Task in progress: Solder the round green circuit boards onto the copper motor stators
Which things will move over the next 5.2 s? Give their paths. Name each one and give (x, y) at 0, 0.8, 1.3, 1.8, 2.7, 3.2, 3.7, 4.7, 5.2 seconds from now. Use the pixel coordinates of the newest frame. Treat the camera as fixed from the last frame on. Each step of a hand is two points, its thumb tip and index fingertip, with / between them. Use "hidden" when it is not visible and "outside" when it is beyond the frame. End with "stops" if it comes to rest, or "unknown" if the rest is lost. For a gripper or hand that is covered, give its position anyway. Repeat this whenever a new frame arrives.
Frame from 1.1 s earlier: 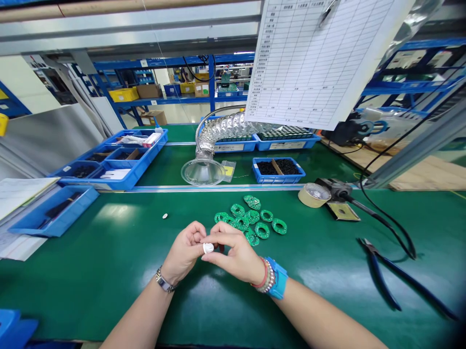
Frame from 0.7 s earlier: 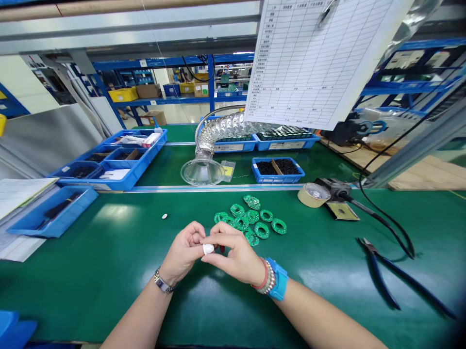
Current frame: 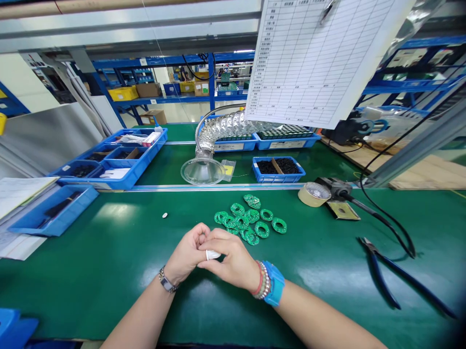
left hand: (219, 254)/(208, 241) (212, 244)/(206, 232) (212, 242)/(205, 232) (216, 248)/(208, 236) (212, 240)/(203, 234) (216, 245)/(206, 235) (216, 247)/(209, 237) (221, 252)/(211, 240) (219, 251)/(211, 240)
right hand: (199, 264)/(199, 255) (215, 243)/(211, 249) (211, 253)/(203, 241) (204, 258)/(202, 252) (215, 242)/(209, 247) (206, 261)/(201, 244) (207, 253)/(206, 258) (200, 263)/(198, 251) (201, 266)/(194, 248)

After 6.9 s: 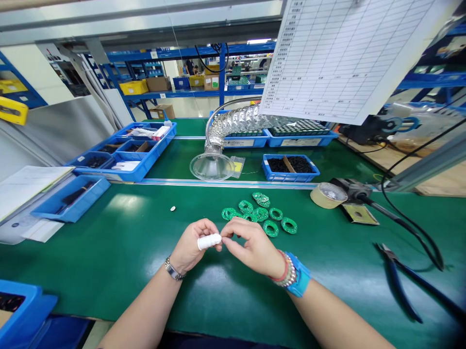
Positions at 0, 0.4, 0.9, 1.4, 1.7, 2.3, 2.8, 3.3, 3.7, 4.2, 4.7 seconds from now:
white rubber finger cot: (173, 208) (173, 208) (177, 212) (181, 215) (233, 231) (233, 225) (235, 228) (236, 226) (241, 231) (230, 224) (234, 225)
left hand: (222, 238)/(215, 237) (220, 235)/(214, 237) (181, 213)/(181, 210) (185, 206)/(183, 208) (223, 222)/(220, 220) (224, 225)/(226, 224) (227, 229)/(225, 227) (227, 229)/(230, 228) (227, 233)/(235, 235) (216, 221)/(220, 228) (219, 223)/(223, 230)
right hand: (225, 239)/(223, 245) (228, 235)/(224, 239) (236, 231)/(231, 233) (231, 233)/(226, 233) (231, 232)/(226, 223) (232, 228)/(226, 224) (232, 230)/(225, 225) (232, 231)/(226, 224) (232, 232)/(226, 227) (233, 232)/(225, 226) (237, 232)/(230, 233)

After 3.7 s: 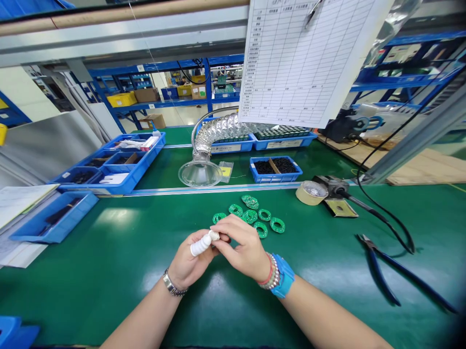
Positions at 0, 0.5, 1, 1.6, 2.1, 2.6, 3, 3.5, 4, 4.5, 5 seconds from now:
white rubber finger cot: (214, 236) (205, 230) (208, 231) (214, 238) (209, 230) (209, 231) (213, 236) (225, 245) (226, 245) (220, 243) (203, 226)
left hand: (211, 239)/(219, 240) (201, 228)/(206, 234) (204, 230)/(208, 237) (209, 239)/(217, 243) (205, 232)/(210, 236) (207, 234)/(212, 236) (210, 239)/(218, 241) (207, 267)/(230, 256) unknown
right hand: (216, 237)/(209, 233) (217, 237)/(209, 233) (220, 237)/(213, 239) (213, 241)/(205, 234) (220, 234)/(211, 233) (217, 240)/(210, 232) (212, 243)/(206, 237) (205, 260)/(198, 239) (202, 269)/(193, 247) (204, 263)/(195, 244) (215, 237)/(208, 224)

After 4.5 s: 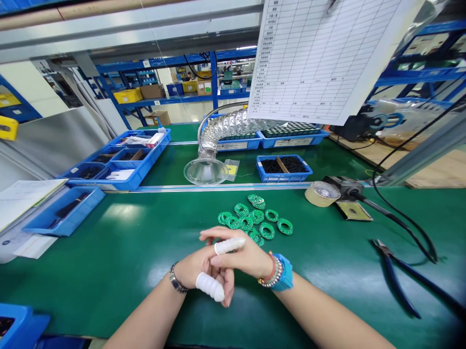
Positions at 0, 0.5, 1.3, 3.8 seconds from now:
white rubber finger cot: (229, 245) (211, 228) (214, 228) hidden
left hand: (221, 299)/(245, 262) (215, 240)/(225, 232) (214, 230)/(221, 231) (50, 291)/(75, 262)
right hand: (211, 265)/(201, 245) (223, 238)/(215, 224) (227, 232)/(217, 229) (183, 335)/(179, 346)

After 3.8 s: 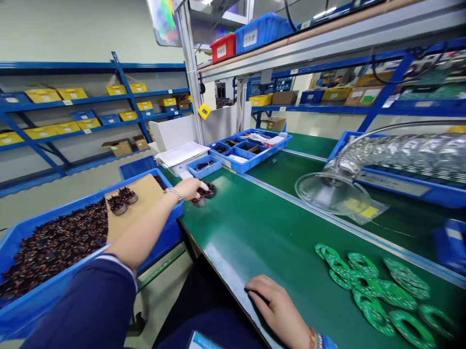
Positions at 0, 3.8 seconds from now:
brown cardboard sheet: (135, 206) (112, 182)
bunch of copper motor stators: (204, 193) (231, 196)
left hand: (196, 196)/(207, 190) (102, 192)/(99, 186)

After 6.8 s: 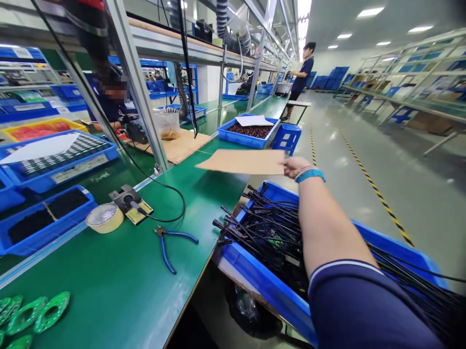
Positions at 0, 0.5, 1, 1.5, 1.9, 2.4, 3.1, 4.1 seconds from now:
soldering iron: (131, 206) (131, 206) (131, 206) (131, 206) (131, 206) (131, 206) (127, 239) (57, 320)
brown cardboard sheet: (244, 162) (228, 164) (213, 181) stops
right hand: (286, 150)/(284, 152) (227, 167)/(227, 167) (174, 181)/(174, 187) unknown

